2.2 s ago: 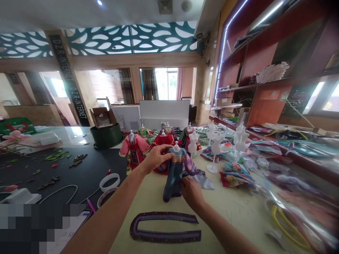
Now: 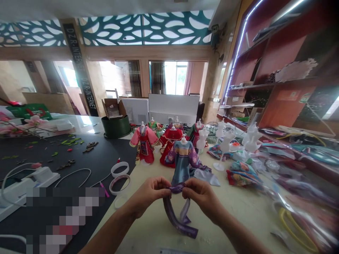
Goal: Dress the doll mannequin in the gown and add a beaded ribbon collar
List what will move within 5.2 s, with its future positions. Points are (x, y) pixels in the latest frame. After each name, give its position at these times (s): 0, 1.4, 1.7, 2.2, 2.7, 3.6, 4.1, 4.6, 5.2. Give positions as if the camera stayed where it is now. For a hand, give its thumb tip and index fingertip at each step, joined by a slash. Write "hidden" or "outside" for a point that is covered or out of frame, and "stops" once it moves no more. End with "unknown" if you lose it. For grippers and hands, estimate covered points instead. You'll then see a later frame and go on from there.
purple beaded ribbon collar: (177, 205) (182, 156) (182, 157) (182, 157) (182, 157) (183, 158) (183, 159) (183, 160) (184, 161)
left hand: (174, 193)/(173, 188) (178, 136)/(178, 131) (180, 137)/(177, 129) (178, 139)/(170, 125) (175, 139)/(169, 121) (177, 140)/(171, 125) (178, 159)/(172, 154) (181, 170)/(181, 171) (183, 174)/(183, 177)
right hand: (183, 189)/(183, 193) (190, 138)/(190, 135) (189, 139)/(189, 136) (190, 140)/(191, 135) (191, 138)/(191, 132) (190, 143)/(190, 138) (189, 157)/(191, 153) (186, 168)/(186, 169) (189, 173)/(189, 177)

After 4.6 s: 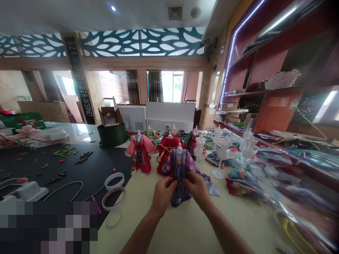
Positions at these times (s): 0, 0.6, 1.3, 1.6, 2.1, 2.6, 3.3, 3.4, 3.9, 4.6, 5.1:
left hand: (178, 180)/(179, 182) (180, 185)/(181, 188) (180, 187)/(180, 191) (181, 188)/(181, 192) (182, 189)/(183, 190) (182, 187)/(183, 195) (181, 190)/(182, 191) (180, 190)/(182, 190) (176, 189)/(177, 190) (174, 190)/(175, 190) (166, 186)/(167, 184)
right hand: (184, 179)/(184, 179) (187, 184)/(188, 188) (188, 185)/(190, 190) (188, 186)/(191, 191) (182, 194)/(184, 197) (182, 196)/(182, 202) (186, 192)/(184, 192) (187, 191)/(186, 192) (189, 189)/(189, 191) (189, 191)/(188, 192) (192, 191)/(189, 190)

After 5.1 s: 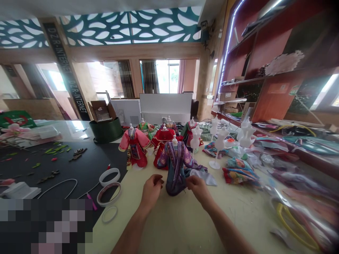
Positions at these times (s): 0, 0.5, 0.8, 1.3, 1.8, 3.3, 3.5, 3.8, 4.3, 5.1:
left hand: (161, 180)/(163, 177) (161, 173)/(160, 172) (170, 178)/(167, 171) (170, 174)/(170, 169) (170, 173)/(171, 172) (179, 193)/(178, 196) (195, 206)/(195, 208) unknown
right hand: (188, 183)/(186, 182) (191, 174)/(190, 174) (186, 176)/(184, 173) (185, 177)/(183, 172) (186, 179)/(183, 179) (263, 158)/(259, 152) (264, 159)/(258, 154) unknown

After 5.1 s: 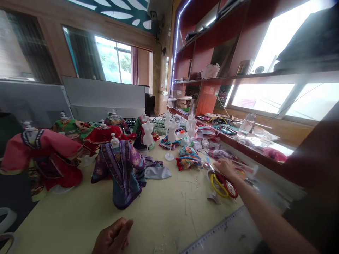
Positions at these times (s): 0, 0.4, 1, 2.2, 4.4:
sheer pale pink ribbon: hidden (223, 161) (138, 214) (147, 209) (140, 224)
right hand: (217, 163)/(217, 165) (225, 156)/(225, 158) (148, 221)/(141, 224) (164, 204)/(166, 209) (187, 207)/(184, 209)

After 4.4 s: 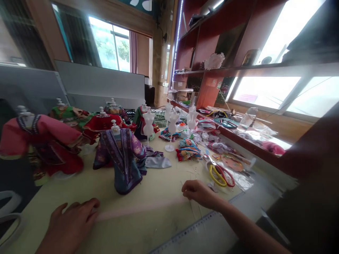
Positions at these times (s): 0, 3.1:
sheer pale pink ribbon: (141, 209) (148, 207)
left hand: (96, 209)/(97, 214) (111, 206)/(113, 208)
right hand: (186, 194)/(183, 196) (225, 140)/(224, 142)

